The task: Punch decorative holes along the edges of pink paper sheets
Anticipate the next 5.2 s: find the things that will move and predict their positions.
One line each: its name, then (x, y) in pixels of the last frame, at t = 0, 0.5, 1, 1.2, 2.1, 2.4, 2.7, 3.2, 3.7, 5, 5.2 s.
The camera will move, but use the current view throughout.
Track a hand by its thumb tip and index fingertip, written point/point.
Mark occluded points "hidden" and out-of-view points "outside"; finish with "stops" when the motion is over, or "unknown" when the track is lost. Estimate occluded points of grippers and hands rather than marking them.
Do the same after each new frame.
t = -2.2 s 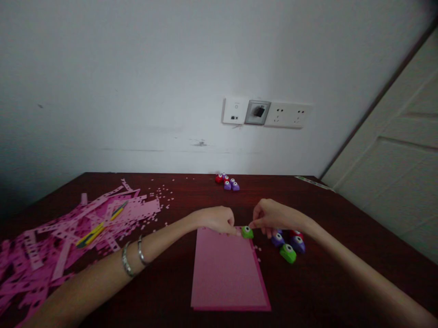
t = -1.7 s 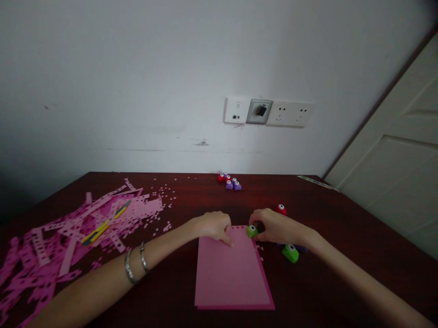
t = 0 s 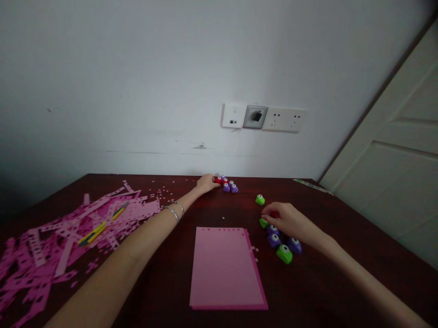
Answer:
red craft punch: (218, 179) (216, 180) (229, 206) (232, 208) (239, 210) (247, 210) (250, 221) (254, 225) (255, 226) (250, 233) (250, 233)
left hand: (220, 185)/(214, 187) (219, 183)/(214, 186) (229, 212)/(224, 210) (232, 214)/(227, 211) (233, 213)/(237, 214) (220, 228)/(220, 223) (217, 248)/(217, 229) (217, 247)/(217, 230) (216, 232)/(216, 232) (215, 227)/(215, 226) (214, 226)/(214, 225)
right hand: (264, 216)/(262, 217) (260, 213)/(256, 216) (243, 214)/(236, 214) (241, 217)/(239, 227) (235, 215)/(236, 216) (246, 217)/(243, 215) (252, 228)/(248, 221) (256, 233)/(252, 227) (258, 233)/(254, 228) (257, 240)/(248, 230) (257, 240)/(248, 231)

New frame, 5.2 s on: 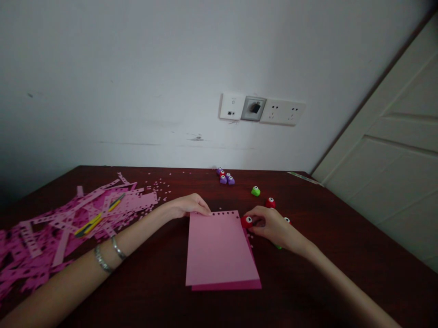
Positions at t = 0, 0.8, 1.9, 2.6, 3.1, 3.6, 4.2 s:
red craft punch: (246, 221) (243, 227) (241, 229) (240, 229) (241, 231) stops
light pink paper sheet: (219, 247) (219, 252) (221, 257) (220, 256) (221, 258) (219, 257) (217, 257)
left hand: (211, 216)/(211, 215) (214, 219)/(214, 219) (228, 253)/(223, 229) (228, 250)/(223, 230) (235, 218)/(226, 227) (246, 223)/(233, 238) (247, 221)/(232, 234)
right hand: (253, 228)/(244, 220) (249, 231)/(240, 226) (248, 234)/(240, 229) (245, 233)/(242, 226) (240, 224)/(250, 239) (241, 233)/(250, 242) (240, 232)/(248, 241)

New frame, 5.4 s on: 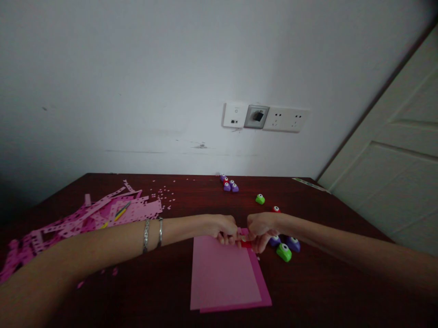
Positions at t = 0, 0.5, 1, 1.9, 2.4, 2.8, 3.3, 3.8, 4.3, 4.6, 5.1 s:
left hand: (234, 244)/(239, 247) (243, 247)/(237, 246) (248, 247)/(241, 249) (253, 246)/(239, 246) (251, 248)/(240, 247) (245, 244)/(240, 247) (240, 244)/(238, 248) (241, 242)/(240, 246) (245, 244)/(239, 246) (249, 243)/(239, 243) (232, 262)/(222, 241)
right hand: (242, 246)/(249, 245) (246, 243)/(251, 247) (239, 240)/(255, 252) (243, 237)/(255, 252) (242, 236)/(254, 250) (242, 236)/(253, 247) (239, 236)/(255, 252) (240, 238)/(255, 250) (240, 237)/(256, 253) (251, 238)/(259, 240) (254, 248)/(245, 239)

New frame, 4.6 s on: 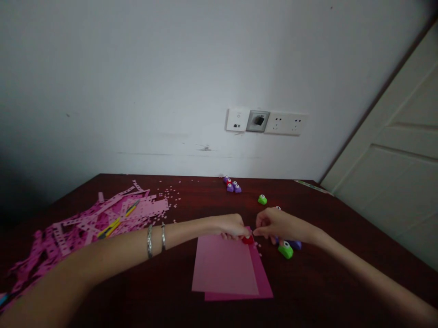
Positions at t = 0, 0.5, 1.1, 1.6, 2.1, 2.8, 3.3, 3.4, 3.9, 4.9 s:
red craft punch: (248, 240) (247, 237) (247, 235) (247, 234) (248, 233) (248, 233) (250, 234) (251, 233) (251, 206) (251, 206)
left hand: (251, 237)/(241, 237) (234, 255)/(225, 236) (234, 255)/(225, 236) (234, 255)/(225, 236) (233, 254)/(224, 236) (233, 254)/(225, 236) (234, 255)/(225, 236) (234, 255)/(225, 236) (234, 254)/(224, 236) (221, 255)/(220, 227)
right hand: (253, 232)/(260, 235) (256, 243)/(247, 235) (253, 241)/(248, 235) (254, 240)/(248, 234) (254, 239)/(248, 233) (255, 237)/(248, 233) (257, 237)/(252, 233) (258, 236)/(253, 233) (254, 208)/(254, 206) (258, 248)/(253, 228)

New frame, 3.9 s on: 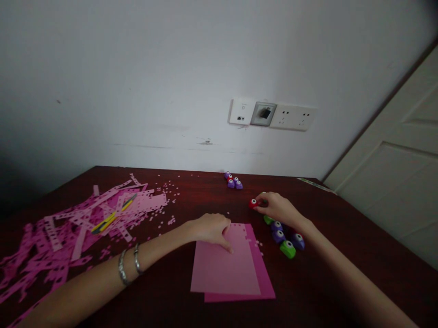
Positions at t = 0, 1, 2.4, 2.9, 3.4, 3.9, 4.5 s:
purple craft punch: (231, 184) (231, 184) (232, 184) (231, 180) (235, 214) (239, 230) (265, 234)
left hand: (234, 253)/(224, 235) (221, 255)/(220, 225) (233, 189)/(230, 183) (232, 185)/(229, 181) (234, 221)/(230, 211) (241, 239)/(237, 226) (211, 230)/(209, 220)
right hand: (256, 207)/(256, 204) (261, 248)/(255, 227) (263, 241)/(255, 240) (264, 233)/(257, 232) (259, 223)/(252, 217) (246, 240)/(237, 228) (269, 242)/(264, 235)

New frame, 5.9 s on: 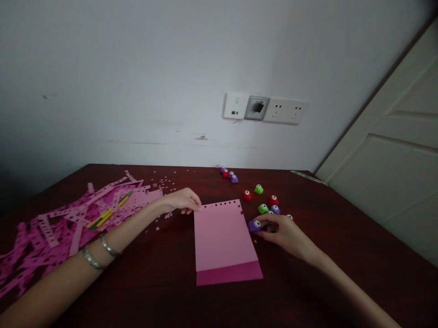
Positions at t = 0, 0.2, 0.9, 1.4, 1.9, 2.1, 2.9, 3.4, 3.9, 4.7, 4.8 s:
purple craft punch: (255, 226) (254, 225) (251, 228) (250, 230) (248, 231) (248, 231) (248, 233) (248, 233) (249, 233) (251, 233) (255, 227)
light pink paper sheet: (222, 234) (222, 236) (224, 241) (225, 243) (226, 248) stops
left hand: (203, 212)/(202, 213) (204, 214)/(201, 214) (205, 217)/(202, 216) (207, 217)/(203, 217) (218, 238)/(212, 223) (221, 243)/(214, 230) (249, 218)/(237, 233) (255, 232)/(239, 235) (254, 232)/(239, 235) (223, 248)/(218, 232) (222, 248)/(218, 232)
right hand: (260, 232)/(252, 225) (259, 232)/(251, 224) (257, 235)/(250, 227) (256, 237)/(248, 228) (253, 238)/(245, 230) (254, 235)/(249, 224) (247, 228)/(257, 241) (244, 231)/(259, 242) (242, 227)/(257, 232) (256, 238)/(251, 233) (259, 230)/(256, 226)

